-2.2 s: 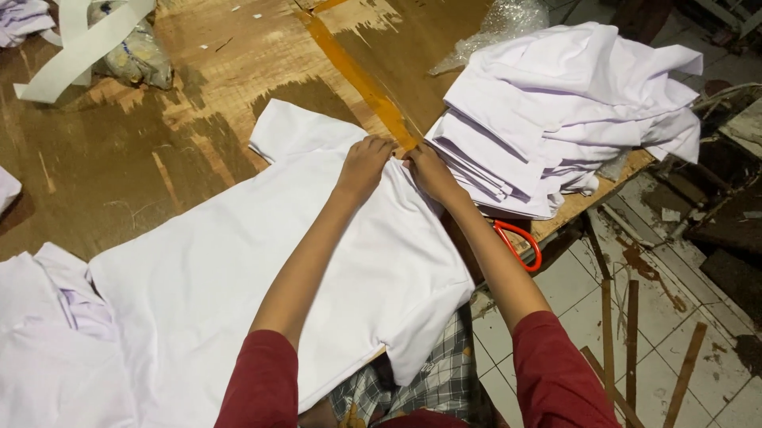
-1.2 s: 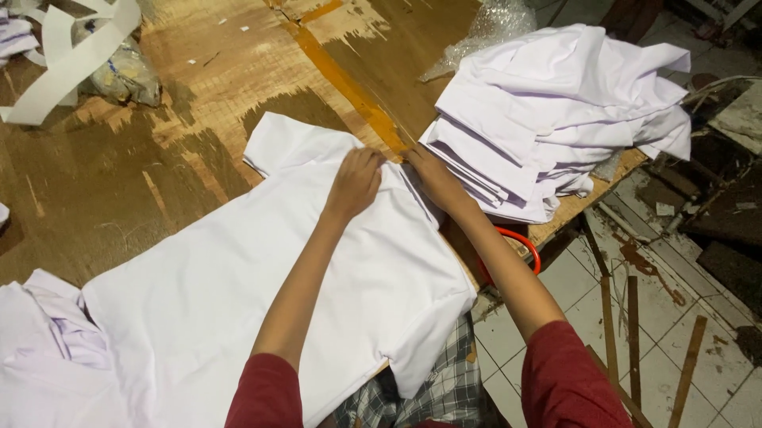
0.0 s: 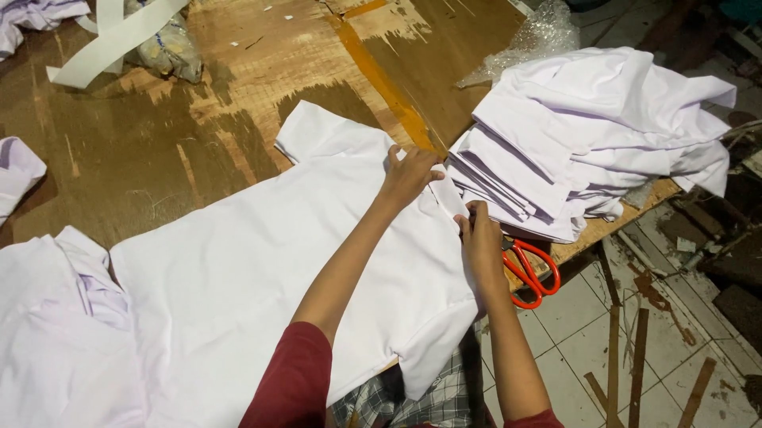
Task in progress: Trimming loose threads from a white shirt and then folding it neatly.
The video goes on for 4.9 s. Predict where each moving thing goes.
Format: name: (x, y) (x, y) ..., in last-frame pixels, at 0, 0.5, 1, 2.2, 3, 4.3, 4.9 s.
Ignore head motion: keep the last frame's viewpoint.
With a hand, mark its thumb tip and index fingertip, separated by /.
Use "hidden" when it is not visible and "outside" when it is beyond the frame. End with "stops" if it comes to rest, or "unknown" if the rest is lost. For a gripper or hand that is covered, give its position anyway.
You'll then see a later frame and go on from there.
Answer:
white short-sleeved shirt: (298, 264) (300, 266) (301, 269) (311, 287) (303, 289) (283, 311) (304, 291)
left hand: (445, 174)/(438, 162) (422, 200)/(432, 173) (404, 271)/(402, 232) (252, 271)/(245, 243) (155, 407)/(132, 386) outside (223, 270)/(214, 245)
right hand: (457, 218)/(465, 210) (427, 246)/(431, 228) (425, 204)/(424, 184) (423, 193)/(417, 176) (423, 199)/(421, 171) (237, 328)/(219, 321) (414, 198)/(408, 183)

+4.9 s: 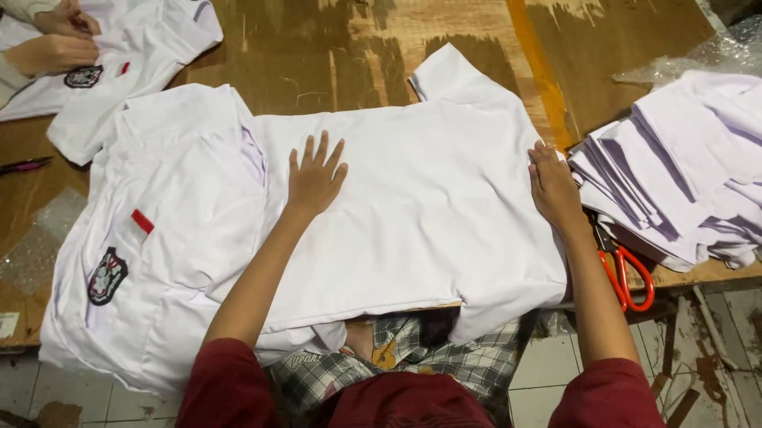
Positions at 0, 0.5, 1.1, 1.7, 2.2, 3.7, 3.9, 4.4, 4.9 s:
left hand: (345, 164)/(342, 142) (384, 168)/(387, 144) (293, 127)/(295, 113) (280, 136)/(275, 116) (318, 150)/(319, 131) (341, 281)/(347, 251) (357, 319)/(373, 313) (476, 346)/(454, 318) (490, 342)/(480, 336)
right hand: (531, 165)/(529, 150) (444, 170)/(443, 147) (413, 177)/(410, 156) (413, 175)/(410, 152) (415, 176)/(413, 156) (507, 260)/(496, 249) (580, 282)/(574, 303) (546, 307)/(555, 301) (545, 327)/(547, 311)

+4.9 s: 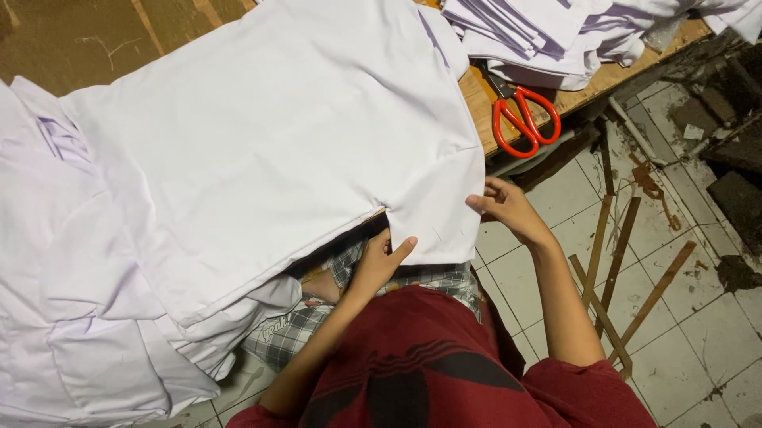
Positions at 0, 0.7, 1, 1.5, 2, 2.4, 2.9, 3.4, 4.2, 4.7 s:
left hand: (419, 236)/(412, 235) (437, 240)/(430, 230) (435, 242)/(432, 231) (439, 244)/(437, 232) (434, 250)/(436, 235) (415, 259)/(428, 237) (419, 262)/(429, 244) (423, 259)/(431, 246) (244, 305)/(235, 265) (201, 298)/(219, 272)
right hand: (464, 200)/(465, 184) (476, 227)/(475, 217) (474, 235)/(472, 234) (443, 234)/(444, 229) (507, 213)/(493, 184) (471, 195)/(464, 162) (473, 224)/(482, 204) (494, 217)/(492, 173) (447, 176)/(442, 172) (452, 160)/(439, 151)

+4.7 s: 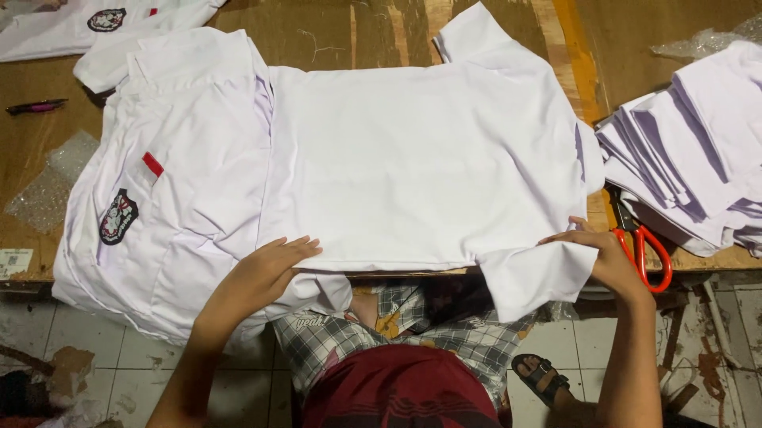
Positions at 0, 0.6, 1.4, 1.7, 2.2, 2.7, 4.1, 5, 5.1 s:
white short-sleeved shirt: (426, 166) (430, 143) stops
left hand: (295, 264)/(320, 250) (286, 165)/(285, 177) (299, 161)/(285, 157) (314, 159)/(312, 149) (352, 203)/(368, 180) (417, 204)/(426, 172) (323, 234)/(356, 208) (338, 220)/(343, 215) (350, 207)/(361, 187)
right hand: (558, 257)/(547, 243) (575, 191)/(562, 196) (566, 157)/(570, 164) (567, 153)/(569, 145) (542, 156)/(538, 149) (432, 197)/(429, 167) (499, 229)/(489, 201) (597, 189)/(600, 180) (596, 183)/(598, 182)

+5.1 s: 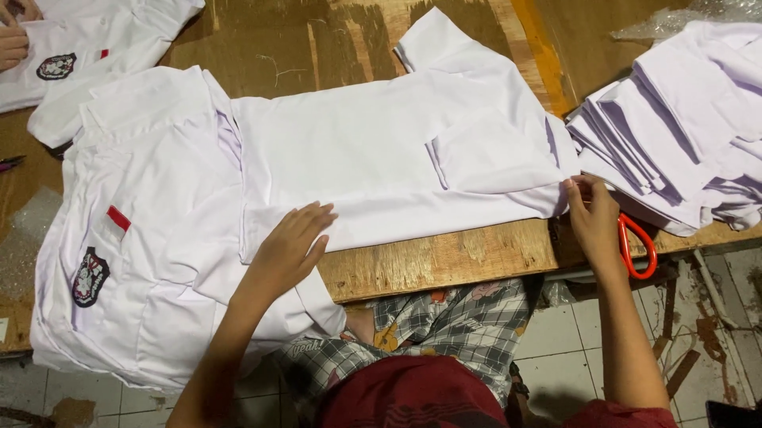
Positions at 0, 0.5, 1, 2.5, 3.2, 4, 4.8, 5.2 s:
left hand: (325, 238)/(334, 217) (327, 229)/(322, 197) (340, 223)/(330, 187) (306, 264)/(280, 240) (438, 142)/(435, 139) (487, 148)/(499, 129) (412, 90)/(418, 67) (467, 167)/(481, 144)
right hand: (569, 182)/(571, 180) (545, 181)/(559, 184) (526, 171)/(533, 158) (489, 171)/(483, 180) (491, 109)/(499, 104) (515, 122)/(512, 115) (497, 154)/(491, 138) (486, 154)/(487, 136)

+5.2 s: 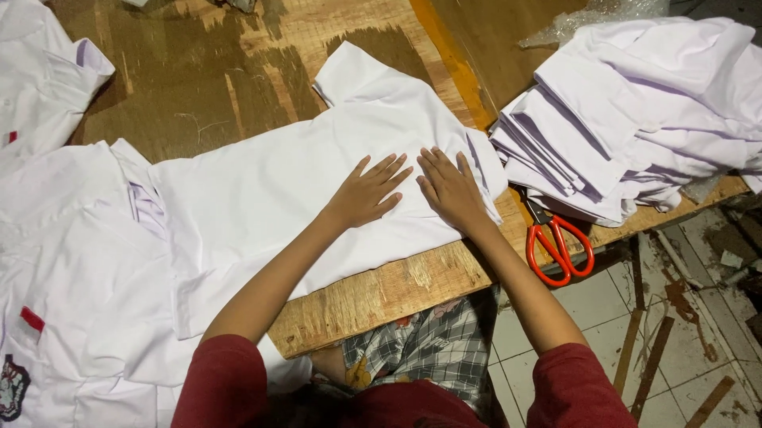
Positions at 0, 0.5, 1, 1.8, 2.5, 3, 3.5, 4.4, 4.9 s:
left hand: (400, 196)/(412, 170) (270, 254)/(258, 235) (261, 267)/(241, 252) (342, 274)/(342, 241) (253, 296)/(233, 266) (405, 263)/(415, 233) (388, 245)/(398, 233) (392, 243)/(397, 238) (401, 252)/(409, 232)
right hand: (418, 179)/(418, 159) (477, 196)/(479, 173) (478, 217)/(485, 182) (365, 261)/(356, 233) (432, 239)/(425, 212) (391, 181)/(370, 165) (409, 188)/(410, 187) (468, 216)/(452, 200) (485, 225)/(452, 201)

